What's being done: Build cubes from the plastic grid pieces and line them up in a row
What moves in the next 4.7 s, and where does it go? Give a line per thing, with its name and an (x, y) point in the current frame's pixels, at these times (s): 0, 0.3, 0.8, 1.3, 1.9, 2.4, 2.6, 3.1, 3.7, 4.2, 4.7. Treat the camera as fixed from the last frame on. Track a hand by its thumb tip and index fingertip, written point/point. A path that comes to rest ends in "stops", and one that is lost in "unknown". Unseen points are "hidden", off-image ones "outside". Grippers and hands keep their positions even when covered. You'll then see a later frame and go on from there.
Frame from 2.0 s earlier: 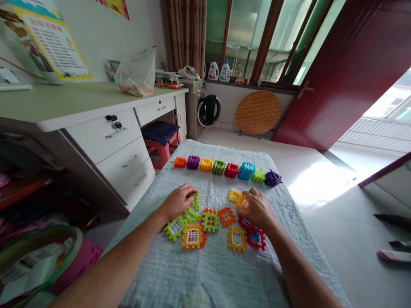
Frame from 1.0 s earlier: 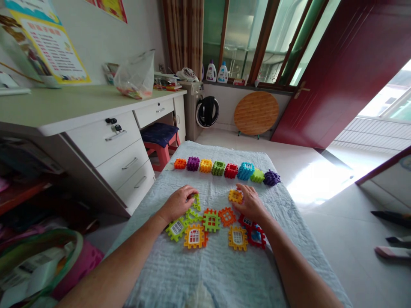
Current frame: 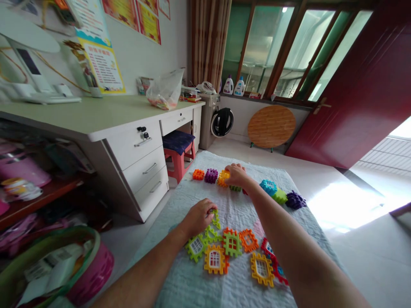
yellow window piece: (215, 259) (215, 259) (215, 259) (215, 259) (218, 249) (215, 239) (214, 240) (208, 234) stops
yellow window piece: (262, 269) (262, 269) (262, 269) (262, 269) (262, 269) (262, 269) (262, 269) (262, 269) (260, 262) (262, 246) (263, 240)
left hand: (211, 216)/(217, 212) (211, 216)/(217, 211) (211, 216)/(218, 212) (214, 236)/(221, 219) (227, 267)/(225, 239) (222, 252)/(220, 232) (220, 248)/(221, 234) (211, 234)/(214, 220) (210, 235)/(215, 227) (215, 243)/(214, 230) (214, 243)/(215, 229)
right hand: (226, 181)/(226, 173) (225, 181)/(225, 173) (247, 199)/(244, 184) (273, 227)/(269, 218) (274, 228)/(269, 221) (269, 235)/(264, 229) (262, 240)/(258, 239) (261, 233)/(258, 231) (262, 253)/(260, 252) (264, 238)/(262, 236) (267, 239)/(264, 237)

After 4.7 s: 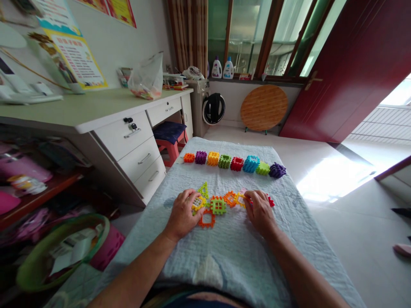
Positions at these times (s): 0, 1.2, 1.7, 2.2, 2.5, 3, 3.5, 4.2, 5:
yellow window piece: (198, 204) (208, 187) (209, 193) (207, 196) (208, 198) (209, 198) (212, 198) (211, 195) (213, 189)
yellow window piece: (242, 200) (238, 196) (237, 195) (236, 198) (235, 198) (235, 199) (236, 199) (256, 182) (255, 180)
left hand: (202, 208)/(202, 197) (210, 193)/(212, 181) (211, 197)/(213, 185) (210, 201)/(212, 189) (210, 202)/(212, 190) (211, 203)/(214, 190) (212, 205)/(218, 191) (212, 201)/(216, 188) (214, 195)/(218, 183)
right hand: (245, 199)/(243, 198) (238, 201)/(234, 191) (235, 199)/(235, 191) (234, 203)/(233, 192) (234, 203)/(233, 192) (234, 203)/(233, 193) (234, 203)/(233, 193) (255, 186)/(253, 178) (256, 184)/(255, 177)

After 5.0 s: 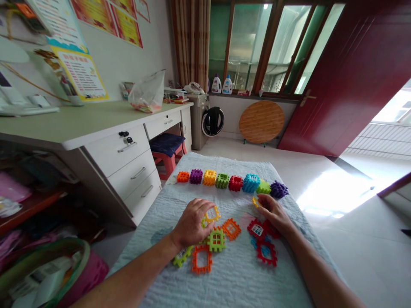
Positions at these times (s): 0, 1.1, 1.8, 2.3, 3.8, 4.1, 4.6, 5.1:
yellow window piece: (211, 214) (219, 229) (224, 227) (223, 224) hidden hidden hidden hidden
yellow window piece: (257, 203) (222, 226) (226, 224) (224, 221) (210, 172) stops
green four-hole grid piece: (217, 240) (217, 240) (217, 240) (217, 240) (217, 240) (217, 240) (216, 239) (224, 227)
left hand: (212, 222)/(217, 207) (219, 237)/(228, 215) (227, 236)/(231, 214) (225, 234)/(231, 212) (201, 208)/(207, 201) (195, 221)/(203, 212) (200, 218)/(204, 208) (201, 212)/(207, 205)
right hand: (259, 207)/(257, 198) (245, 214)/(239, 200) (248, 211)/(243, 200) (244, 215)/(238, 206) (244, 218)/(237, 210) (243, 219)/(236, 212) (218, 252)/(214, 232) (226, 235)/(221, 216)

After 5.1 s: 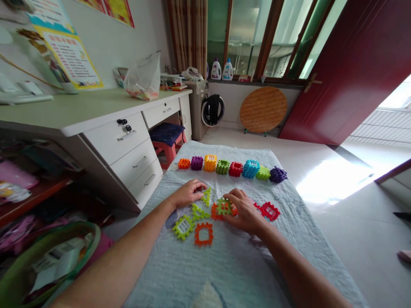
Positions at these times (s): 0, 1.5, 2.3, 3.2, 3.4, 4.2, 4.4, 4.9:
green four-hole grid piece: (224, 207) (224, 163) stops
lime green window piece: (184, 227) (184, 227) (184, 227) (184, 227) (184, 227) (184, 227) (182, 229) (236, 189)
orange square frame piece: (218, 212) (218, 212) (219, 204) stops
left hand: (203, 195)/(209, 190) (202, 194)/(205, 191) (199, 192)/(204, 190) stops
right hand: (226, 215)/(222, 198) (225, 168)/(225, 159) (219, 210)/(215, 206) (203, 232)/(198, 216) (204, 229)/(199, 214) (197, 228)/(194, 221) (181, 245)/(182, 224) (231, 198)/(230, 181)

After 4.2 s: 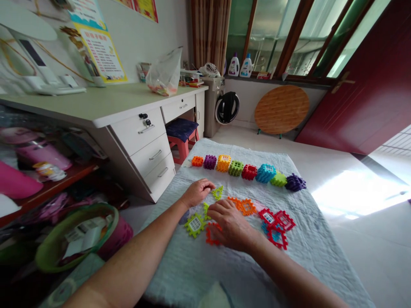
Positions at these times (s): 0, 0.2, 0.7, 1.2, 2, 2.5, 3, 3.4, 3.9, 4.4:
lime green window piece: (195, 224) (193, 226) (250, 194) (282, 177) stops
lime green triangle piece: (207, 210) (207, 210) (207, 210) (207, 210) (207, 210) (207, 210) (207, 210) (210, 210) (221, 186) (217, 191)
left hand: (209, 190)/(215, 190) (208, 189)/(215, 189) (210, 189)/(215, 190) (211, 189)/(215, 190) (211, 190)/(215, 190) (209, 188)/(215, 187) (209, 179)/(213, 180) (211, 181)/(214, 181) stops
right hand: (209, 228)/(206, 221) (192, 242)/(194, 221) (245, 202)/(245, 185) (277, 180)/(281, 173) (243, 197)/(239, 190) (224, 195)/(219, 194) (219, 197)/(218, 188) (207, 219)/(212, 210) (225, 187)/(222, 182) (220, 196)/(216, 187)

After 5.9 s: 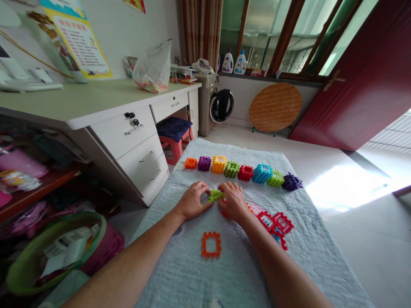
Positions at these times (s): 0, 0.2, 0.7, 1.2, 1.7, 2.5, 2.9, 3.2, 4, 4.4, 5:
lime green triangle piece: (215, 196) (215, 196) (216, 197) (216, 196) (279, 168) (278, 175) stops
lime green triangle piece: (216, 194) (216, 194) (216, 196) (217, 195) (278, 166) (278, 173) stops
orange square frame piece: (230, 212) (230, 212) (230, 212) (230, 212) (230, 212) (230, 212) (230, 212) (230, 212) (245, 207) (221, 213) (222, 210)
left hand: (214, 203)/(212, 197) (213, 202)/(211, 198) (213, 199)/(212, 199) (214, 198)/(212, 197) (207, 192)/(210, 184) (209, 195)/(212, 189) (208, 196)/(212, 191) (208, 197)/(212, 193) (208, 198)/(212, 194) (208, 197)/(213, 193) (216, 238)/(216, 225)
right hand: (222, 198)/(219, 192) (222, 199)/(219, 192) (220, 201)/(213, 191) (220, 201)/(214, 190) (277, 172)/(278, 163) (278, 176)/(281, 172) (285, 164)/(286, 158) (230, 217)/(229, 203) (250, 212)/(240, 197) (223, 221)/(218, 214) (240, 216)/(237, 205)

